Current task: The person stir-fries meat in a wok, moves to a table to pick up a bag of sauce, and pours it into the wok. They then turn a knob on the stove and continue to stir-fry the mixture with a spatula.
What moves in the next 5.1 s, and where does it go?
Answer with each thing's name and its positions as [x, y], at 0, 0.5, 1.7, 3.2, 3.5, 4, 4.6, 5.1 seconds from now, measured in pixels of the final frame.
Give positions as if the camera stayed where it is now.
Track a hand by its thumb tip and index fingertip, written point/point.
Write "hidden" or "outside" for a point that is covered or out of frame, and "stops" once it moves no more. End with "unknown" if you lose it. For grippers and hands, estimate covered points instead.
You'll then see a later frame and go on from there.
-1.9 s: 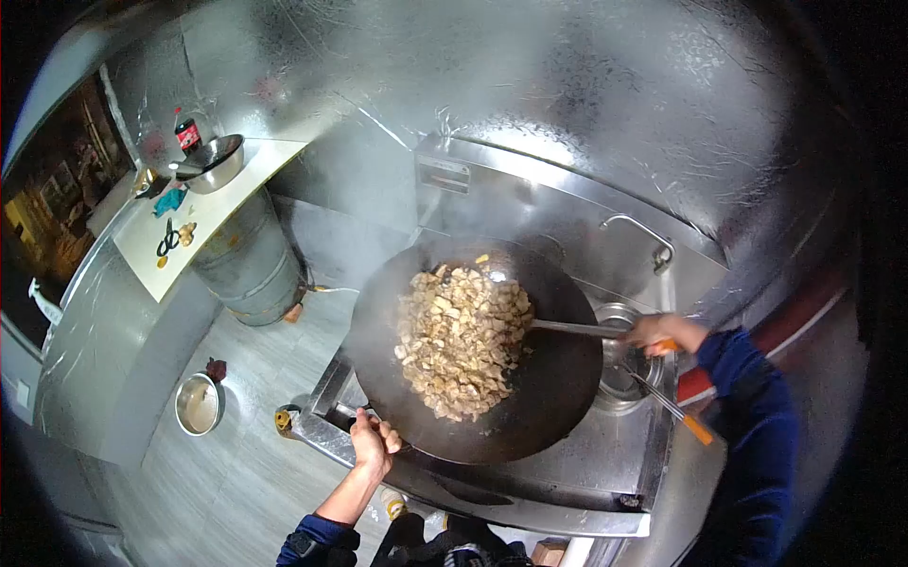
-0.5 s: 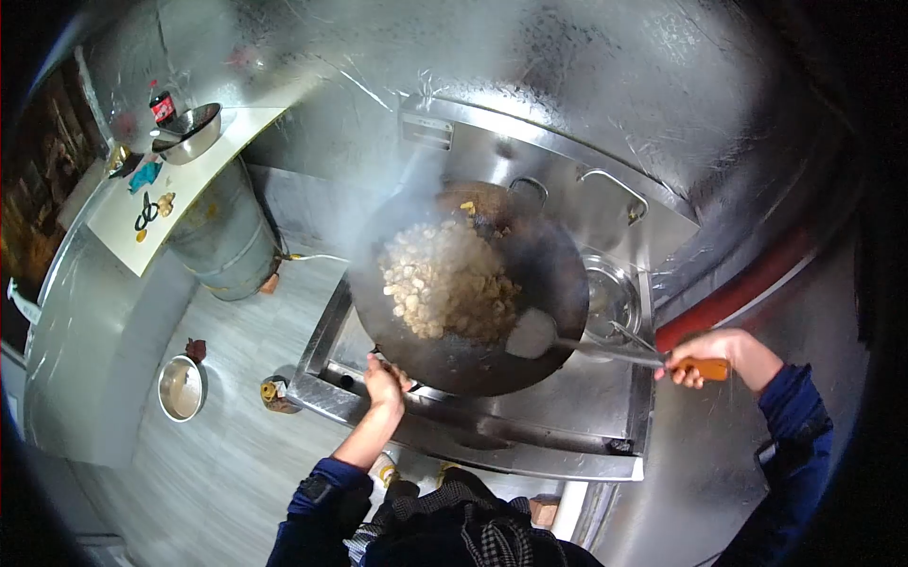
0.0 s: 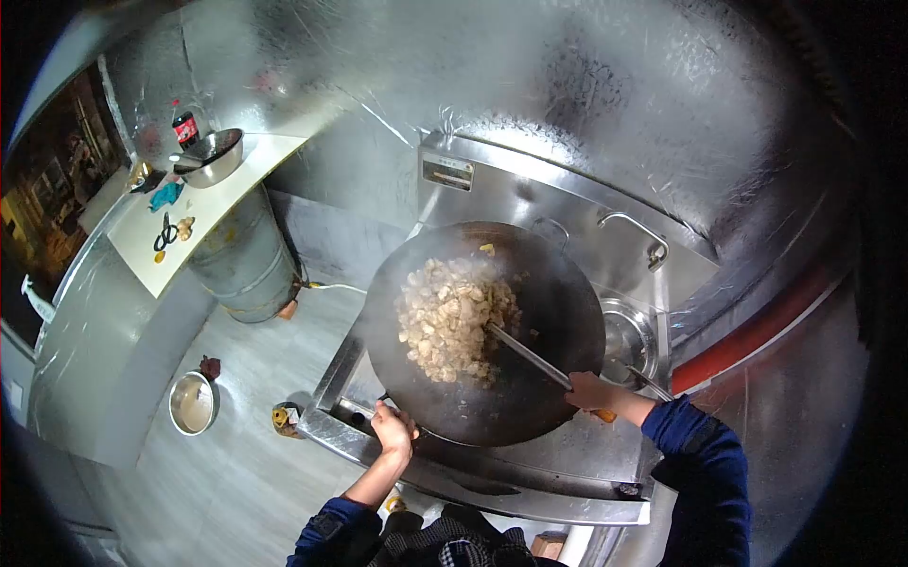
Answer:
large black wok: [484, 333] [486, 335] [484, 328] [463, 350] [475, 342] [492, 336] stops
metal spatula with orange handle: [536, 360] [606, 408] [539, 322] [557, 444] [453, 390] [533, 447] [522, 386] [619, 374]
left hand: [377, 400]/[394, 412] [380, 397]/[396, 410] [358, 367]/[372, 385] [382, 415]/[400, 434] [402, 428]/[420, 445] [399, 420]/[419, 434] stops
right hand: [570, 396]/[578, 395] [684, 446]/[680, 422] [575, 350]/[580, 340] [603, 450]/[617, 466] [473, 409]/[468, 427] [577, 485]/[573, 502] [543, 405]/[557, 425] [649, 399]/[667, 392]

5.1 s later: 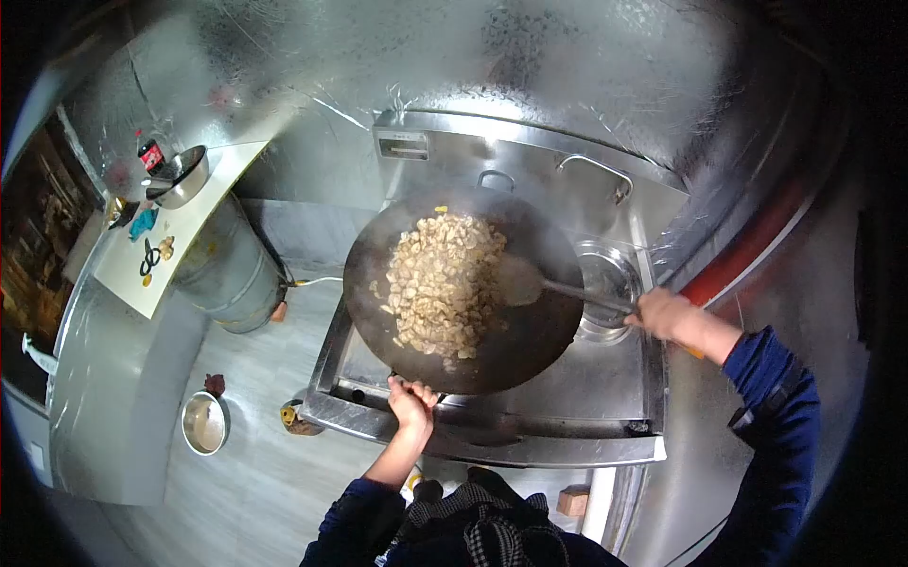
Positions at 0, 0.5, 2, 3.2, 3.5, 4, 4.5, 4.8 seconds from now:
metal spatula with orange handle: [593, 299] [513, 277] [538, 318] [603, 285] [594, 276] [580, 296] [535, 302] [488, 274]
right hand: [628, 318]/[646, 311] [550, 296]/[557, 292] [599, 351]/[598, 340] [678, 294]/[663, 282] [668, 271]/[657, 263] [644, 301]/[633, 305] [602, 329]/[593, 320] [577, 271]/[567, 267]

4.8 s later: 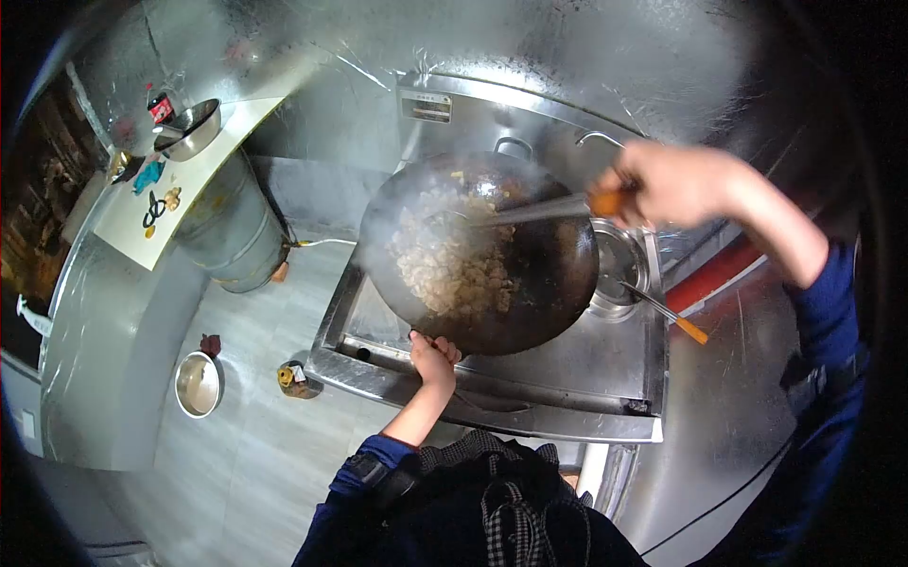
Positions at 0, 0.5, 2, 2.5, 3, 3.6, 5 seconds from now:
large black wok: [480, 254] [421, 282] [488, 242] [478, 244] [477, 244] [487, 247] [465, 243]
metal spatula with orange handle: [539, 211] hidden [552, 272] [573, 331] [625, 245] [566, 252] [531, 299]
left hand: [412, 332]/[432, 343] [409, 331]/[423, 349] [409, 332]/[430, 341] [410, 329]/[430, 342] [413, 328]/[431, 344] [389, 321]/[408, 332] [396, 319]/[414, 331]
right hand: [625, 214]/[613, 212] [288, 220]/[291, 218] [630, 302]/[625, 296] [660, 385]/[649, 351] [684, 254]/[703, 262] [626, 277]/[624, 268] [606, 334]/[600, 321]

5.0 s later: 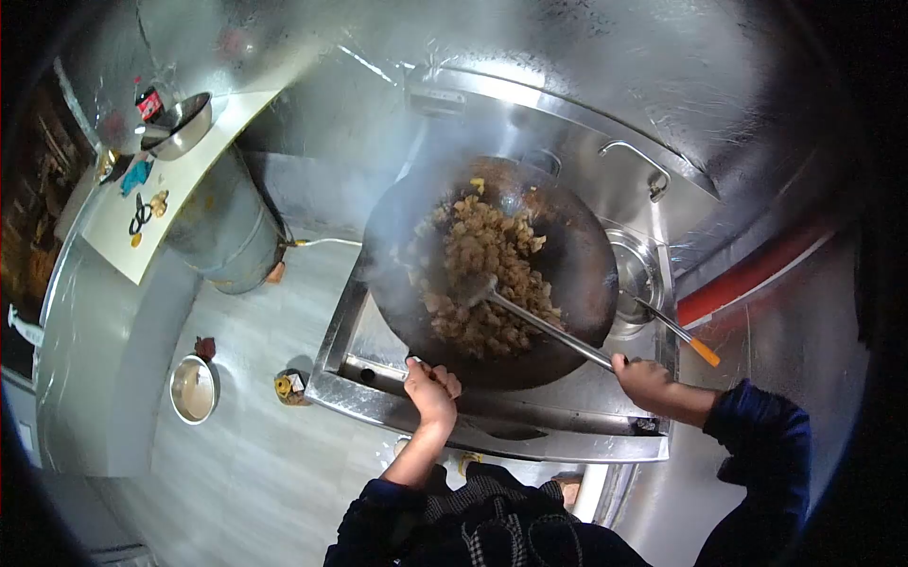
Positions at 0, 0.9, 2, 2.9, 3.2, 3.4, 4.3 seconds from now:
metal spatula with orange handle: [556, 333] [585, 318] [641, 337] [626, 322] [601, 327] stops
left hand: [410, 358]/[431, 371] [391, 353]/[413, 370] [401, 356]/[423, 375] [426, 370]/[448, 384] [431, 370]/[451, 382] [424, 372]/[448, 383] [193, 382]/[179, 348]
right hand: [632, 371]/[626, 358] [658, 387]/[658, 374] [707, 389]/[710, 372] [699, 351]/[697, 327] [670, 368]/[673, 341] [666, 392]/[679, 355] [194, 390]/[196, 391]

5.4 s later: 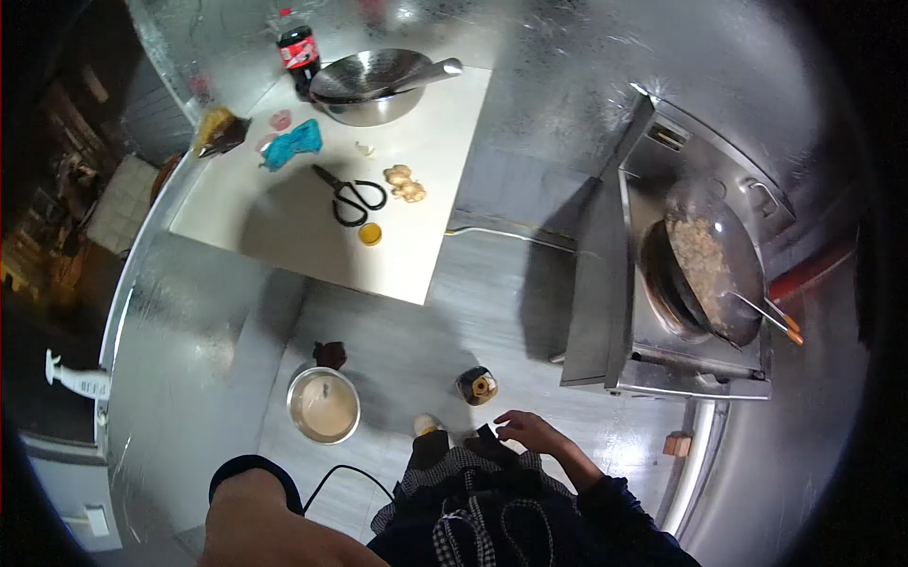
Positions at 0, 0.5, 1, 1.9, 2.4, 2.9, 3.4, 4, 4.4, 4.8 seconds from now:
plastic bag of brown sauce: [220, 132] [220, 132] [220, 132] [215, 122] [262, 99] [794, 460] [824, 407] [823, 296] [809, 276] [799, 277]
right hand: [500, 431]/[499, 424] [525, 441]/[523, 437] [479, 347]/[473, 346] [454, 319]/[458, 316] [479, 373]/[498, 354] [677, 503]/[720, 475] [794, 414]/[799, 411] [816, 328]/[820, 323] [809, 306]/[812, 299] [805, 307]/[809, 298]

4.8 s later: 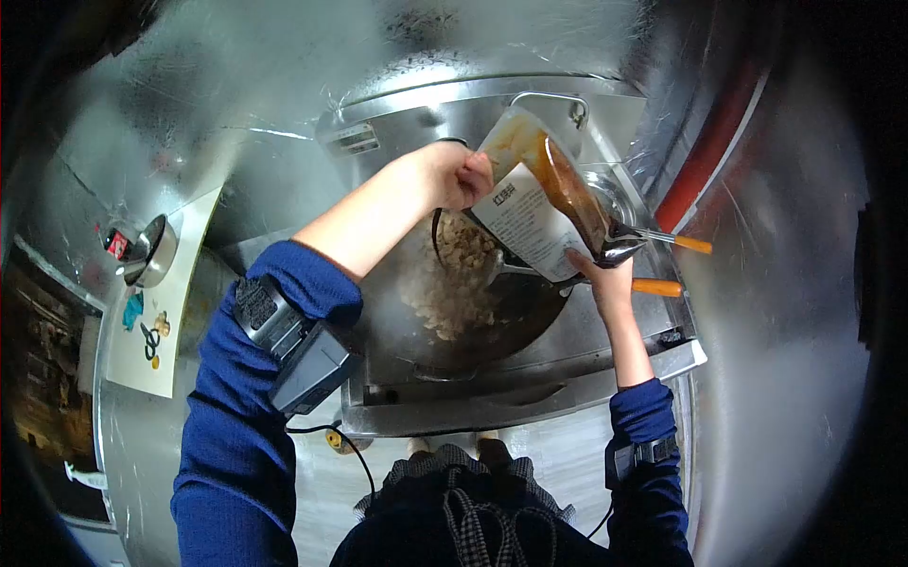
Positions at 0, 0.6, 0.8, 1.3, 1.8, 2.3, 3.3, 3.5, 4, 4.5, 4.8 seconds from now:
plastic bag of brown sauce: [546, 198] [556, 163] [558, 149] [566, 183] [556, 190] [532, 178] [549, 194] [509, 160] [192, 294] [95, 429] [93, 407]
left hand: [484, 165]/[485, 156] [503, 128]/[496, 118] [511, 114]/[502, 106] [519, 138]/[512, 135] [499, 148]/[486, 143] [482, 136]/[464, 133] [538, 98]/[527, 99] [515, 80]/[473, 94] [164, 241]/[141, 268] [80, 405]/[79, 418] [81, 389]/[78, 398]
right hand: [571, 252]/[592, 223] [581, 205]/[599, 189] [584, 192]/[603, 177] [593, 232]/[612, 217] [582, 253]/[605, 235] [560, 235]/[581, 220] [523, 269]/[543, 242] [527, 289]/[564, 241] [555, 355]/[557, 353] [266, 449]/[268, 452] [237, 431]/[236, 431]

